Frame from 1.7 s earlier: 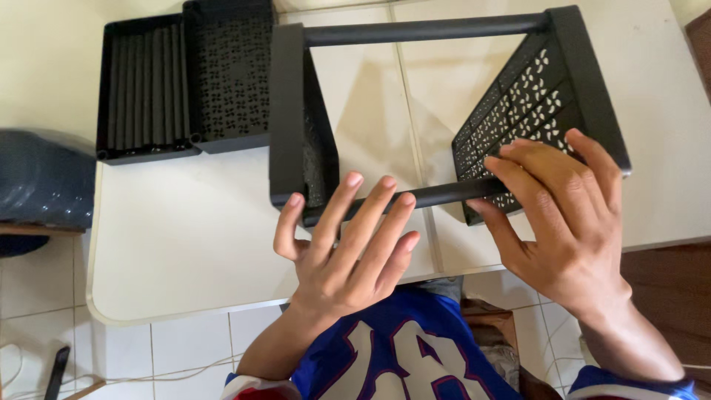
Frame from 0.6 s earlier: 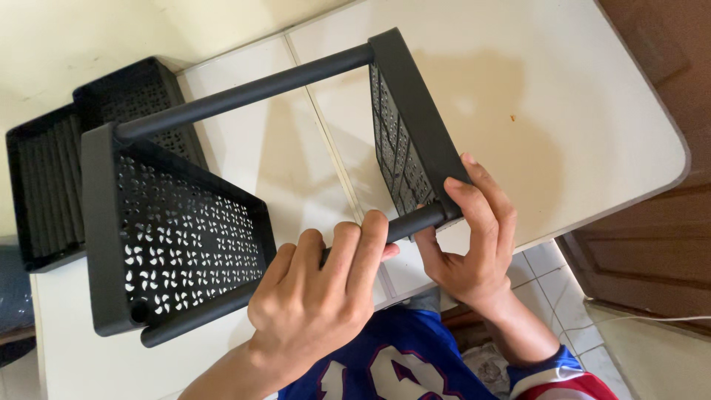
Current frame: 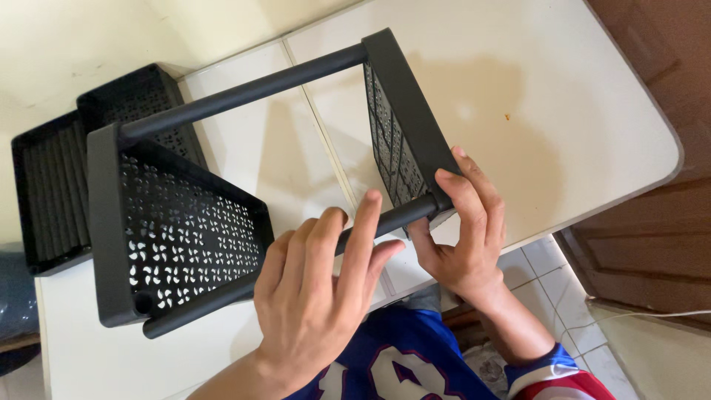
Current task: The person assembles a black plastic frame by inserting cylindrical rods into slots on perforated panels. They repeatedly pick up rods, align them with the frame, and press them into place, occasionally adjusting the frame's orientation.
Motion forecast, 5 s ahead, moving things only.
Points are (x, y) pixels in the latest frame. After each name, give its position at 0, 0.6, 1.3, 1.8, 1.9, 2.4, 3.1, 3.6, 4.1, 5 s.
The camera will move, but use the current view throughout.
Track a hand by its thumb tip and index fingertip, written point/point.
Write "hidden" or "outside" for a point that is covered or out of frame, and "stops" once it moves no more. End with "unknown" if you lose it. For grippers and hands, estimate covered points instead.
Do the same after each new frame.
black plastic rod: (295, 267) (292, 269) (292, 270) (292, 267) (293, 266) (294, 268) (295, 265) (297, 264) (301, 264) (309, 261)
left hand: (386, 248)/(364, 203) (387, 230)/(362, 205) (385, 241)/(362, 206) (365, 230)/(363, 214) (374, 229)/(363, 210) (385, 236)/(356, 205) (361, 232)/(360, 214) (376, 239)/(356, 210) (381, 242)/(358, 211) (353, 232)/(357, 204)

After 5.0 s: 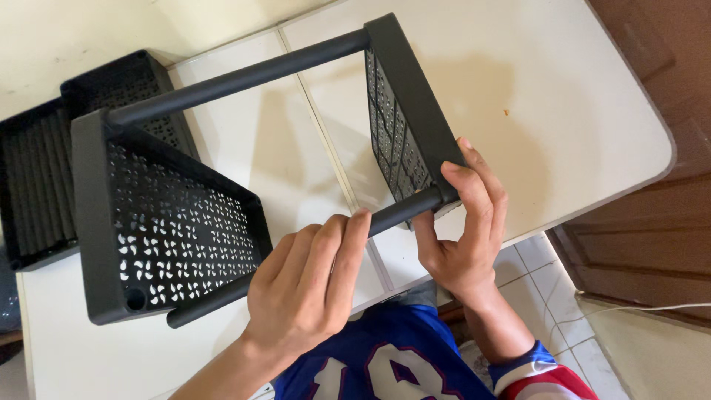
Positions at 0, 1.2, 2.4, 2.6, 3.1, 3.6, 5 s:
black plastic rod: (307, 258) (314, 257) (327, 252) (336, 253) (348, 249) (347, 249) (110, 389)
left hand: (352, 228)/(356, 199) (376, 240)/(359, 209) (382, 240)/(366, 214) (386, 237)/(370, 212) (387, 235)/(377, 215) (378, 235)/(372, 217) (114, 384)/(91, 367)
right hand: (428, 200)/(452, 171) (427, 197)/(452, 168) (426, 196)/(454, 167) (426, 194)/(456, 164) (430, 191)/(459, 159) (425, 191)/(460, 148) (230, 361)/(213, 330)

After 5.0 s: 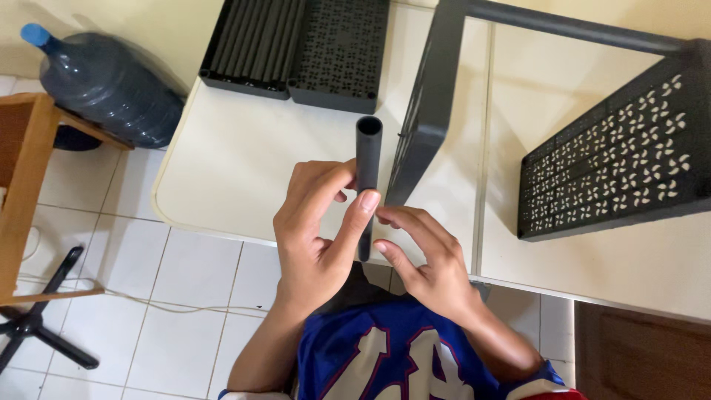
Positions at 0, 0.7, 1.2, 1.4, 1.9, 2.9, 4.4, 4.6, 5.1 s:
black plastic rod: (367, 191) (321, 188) (320, 170) (323, 173) (325, 174) (364, 205) (391, 204) (384, 199) (351, 174)
left hand: (374, 189)/(367, 166) (302, 141)/(297, 124) (301, 120)/(296, 110) (302, 118)/(299, 109) (290, 120)/(288, 112) (271, 193)/(272, 187) (367, 279)/(376, 268) (370, 279)/(378, 268) (335, 249)/(333, 235)
right hand: (378, 244)/(385, 211) (332, 246)/(331, 224) (331, 248)/(331, 227) (336, 251)/(335, 230) (359, 251)/(361, 228) (446, 227)/(456, 196) (399, 166)/(422, 125) (386, 162)/(407, 125) (356, 174)/(362, 142)

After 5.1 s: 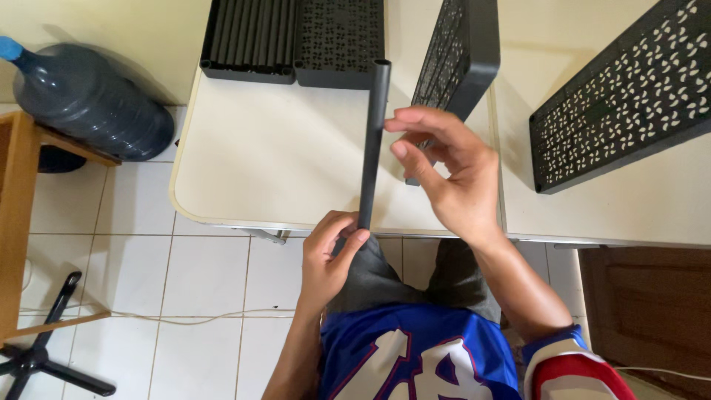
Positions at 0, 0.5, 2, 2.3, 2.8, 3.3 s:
black plastic rod: (372, 156) (280, 77) (268, 39) stops
left hand: (367, 231)/(362, 218) (288, 156)/(283, 144) (264, 70)/(259, 73) (270, 70)/(258, 68) (277, 71)/(259, 62) (264, 59)/(253, 49)
right hand: (398, 149)/(402, 116) (323, 131)/(325, 107) (302, 84)/(308, 63) stops

